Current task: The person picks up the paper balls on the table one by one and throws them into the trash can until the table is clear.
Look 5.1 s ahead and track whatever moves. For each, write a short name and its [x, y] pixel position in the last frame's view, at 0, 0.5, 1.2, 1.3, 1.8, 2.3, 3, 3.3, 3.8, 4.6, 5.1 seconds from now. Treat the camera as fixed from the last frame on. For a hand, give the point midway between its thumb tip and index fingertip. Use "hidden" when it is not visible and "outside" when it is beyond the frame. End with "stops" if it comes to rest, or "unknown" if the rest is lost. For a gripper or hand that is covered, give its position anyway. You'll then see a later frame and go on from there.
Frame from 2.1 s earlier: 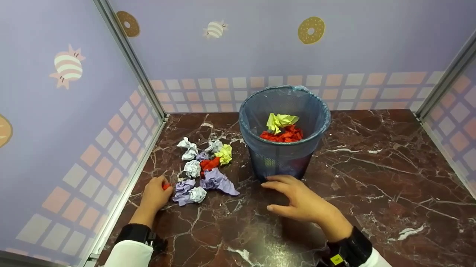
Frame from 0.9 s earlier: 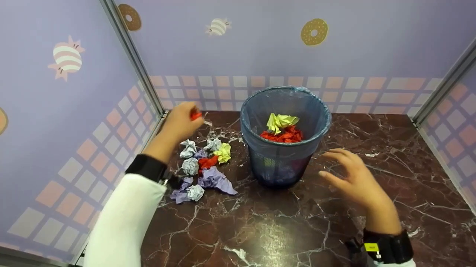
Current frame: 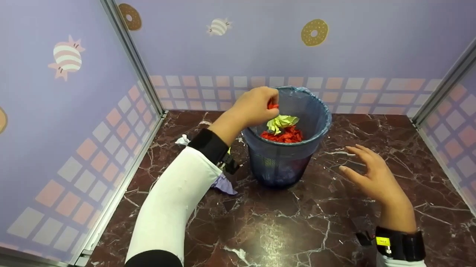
red crumpled paper ball: [273, 106] [280, 108] [266, 130] [266, 130] hidden hidden hidden hidden hidden hidden hidden
left hand: [270, 107] [277, 110] [281, 103] [285, 101] [286, 95] [253, 91] [182, 129] [181, 156] [186, 181] [181, 189] [180, 181]
right hand: [341, 156] [342, 155] [339, 156] [339, 156] [340, 155] [334, 156] [302, 170] [286, 181] [255, 202] unknown

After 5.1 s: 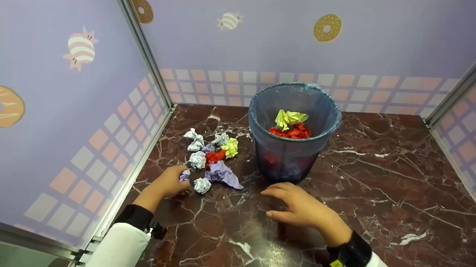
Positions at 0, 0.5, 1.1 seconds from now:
purple crumpled paper ball: [184, 176] [183, 147] [210, 88]
left hand: [188, 174] [184, 150] [208, 98]
right hand: [263, 200] [290, 188] [339, 168]

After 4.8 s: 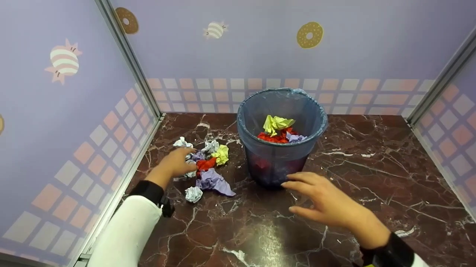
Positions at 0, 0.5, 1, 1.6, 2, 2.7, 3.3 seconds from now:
pale blue crumpled paper ball: [190, 172] [189, 170] [186, 174] [185, 174] [185, 174] [181, 147] hidden
left hand: [194, 156] [190, 167] [187, 171] [186, 175] [186, 175] [184, 149] unknown
right hand: [284, 194] [275, 201] [272, 201] [272, 201] [272, 200] [300, 187] unknown

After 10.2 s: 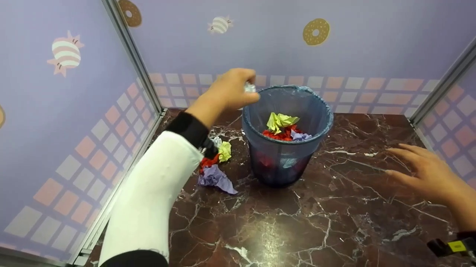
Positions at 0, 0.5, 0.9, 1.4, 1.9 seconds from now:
pale blue crumpled paper ball: [250, 88] [284, 99] [292, 105] [284, 133] [284, 133]
left hand: [251, 92] [283, 101] [292, 107] [298, 103] unknown
right hand: [382, 159] [392, 161] [387, 161] [379, 160] unknown

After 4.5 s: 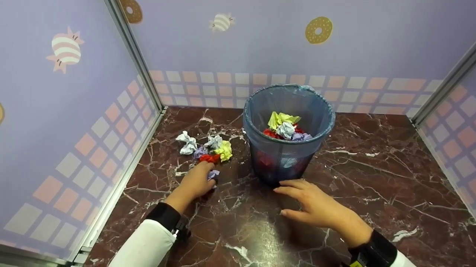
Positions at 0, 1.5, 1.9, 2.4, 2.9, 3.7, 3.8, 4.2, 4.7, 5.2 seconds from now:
large purple crumpled paper: [213, 176] [188, 150] [195, 120] [237, 90] [281, 89] [264, 126] stops
left hand: [209, 174] [184, 154] [190, 124] [231, 95] [271, 93] [292, 87] [291, 85] [267, 78] [220, 103] [215, 145]
right hand: [276, 198] [306, 188] [340, 177] [379, 166] [394, 165] [385, 169] [383, 169] [371, 165] [344, 171] [298, 182]

